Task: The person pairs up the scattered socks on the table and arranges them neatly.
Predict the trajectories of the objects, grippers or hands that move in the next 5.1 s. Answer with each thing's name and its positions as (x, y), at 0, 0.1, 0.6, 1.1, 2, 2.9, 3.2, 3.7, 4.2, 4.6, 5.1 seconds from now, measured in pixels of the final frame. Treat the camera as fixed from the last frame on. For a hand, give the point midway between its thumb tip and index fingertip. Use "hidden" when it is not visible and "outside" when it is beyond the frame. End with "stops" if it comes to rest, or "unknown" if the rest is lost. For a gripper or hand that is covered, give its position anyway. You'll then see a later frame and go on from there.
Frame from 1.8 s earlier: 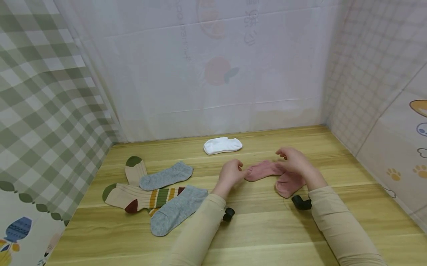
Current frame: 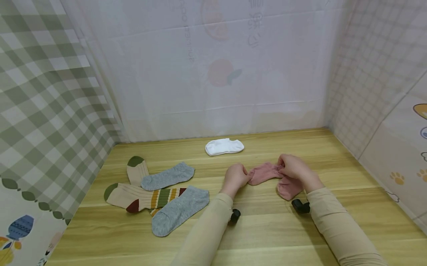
pink ankle sock: (266, 172) (265, 172) (261, 168) (255, 162) (237, 156) (229, 160) stops
left hand: (254, 178) (253, 178) (247, 172) (240, 162) (224, 156) (215, 160) (214, 162) (214, 162) (213, 162) (212, 160) (220, 158)
right hand: (285, 169) (285, 169) (279, 164) (275, 158) (258, 153) (248, 157) stops

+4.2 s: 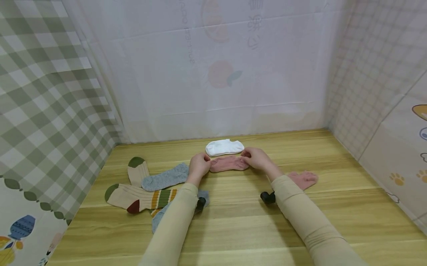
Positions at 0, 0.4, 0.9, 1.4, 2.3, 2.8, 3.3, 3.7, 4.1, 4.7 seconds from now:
left hand: (213, 162) (213, 160) (220, 159) (227, 161) (251, 165) (265, 170) (275, 176) (279, 180) (280, 184) (282, 186)
right hand: (246, 158) (248, 157) (249, 159) (256, 159) (269, 157) (282, 158) (297, 160) (302, 162) (306, 168) (310, 172)

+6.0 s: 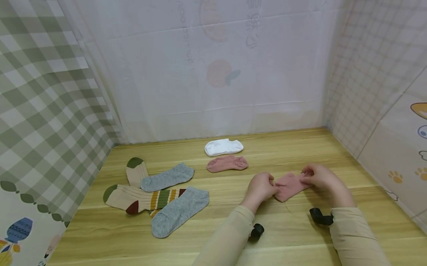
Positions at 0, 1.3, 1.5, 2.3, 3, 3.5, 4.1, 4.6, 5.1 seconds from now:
pink ankle sock: (292, 185) (283, 178) (281, 174) (269, 166) (255, 164) (247, 162) (236, 161) (230, 161) (228, 162)
left hand: (281, 186) (270, 176) (268, 173) (256, 165) (242, 162) (233, 160) (223, 156) (217, 157) (214, 157)
right hand: (309, 177) (305, 171) (303, 167) (292, 158) (279, 159) (270, 158) (261, 157) (254, 158) (250, 159)

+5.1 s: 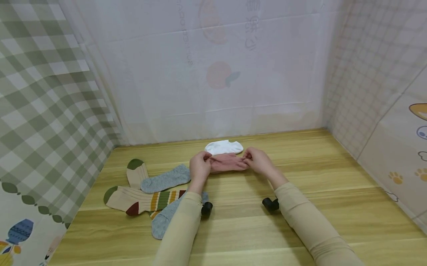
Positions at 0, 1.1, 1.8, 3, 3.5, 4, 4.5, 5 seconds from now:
left hand: (214, 158) (212, 162) (211, 159) (224, 175) (224, 173) (224, 174) (224, 170) (221, 170)
right hand: (250, 160) (248, 160) (248, 158) (238, 172) (237, 172) (237, 170) (237, 167) (235, 166)

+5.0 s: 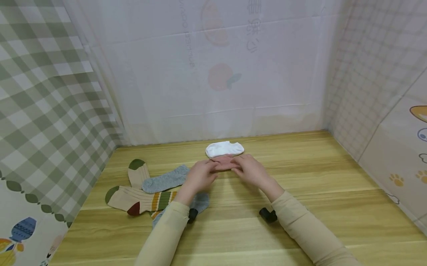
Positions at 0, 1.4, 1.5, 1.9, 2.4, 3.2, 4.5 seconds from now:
gray ankle sock: (199, 202) (199, 202) (199, 202) (199, 202) (199, 202) (199, 202) (182, 209)
left hand: (222, 171) (196, 180) (193, 181) (188, 184) (181, 193) (171, 208) (167, 219)
right hand: (236, 167) (224, 179) (224, 180) (220, 184) (215, 189) (210, 194) (206, 200)

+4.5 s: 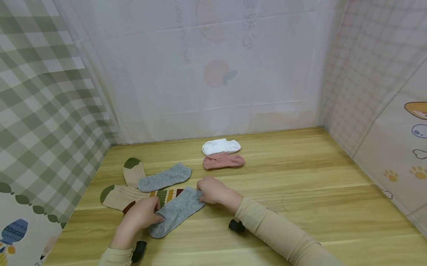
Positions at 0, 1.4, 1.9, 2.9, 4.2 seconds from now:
gray ankle sock: (177, 211) (185, 193) (192, 184) (212, 178) (225, 182)
left hand: (164, 218) (169, 194) (176, 183) (197, 174) (210, 174)
right hand: (203, 199) (212, 183) (220, 176) (240, 171) (253, 177)

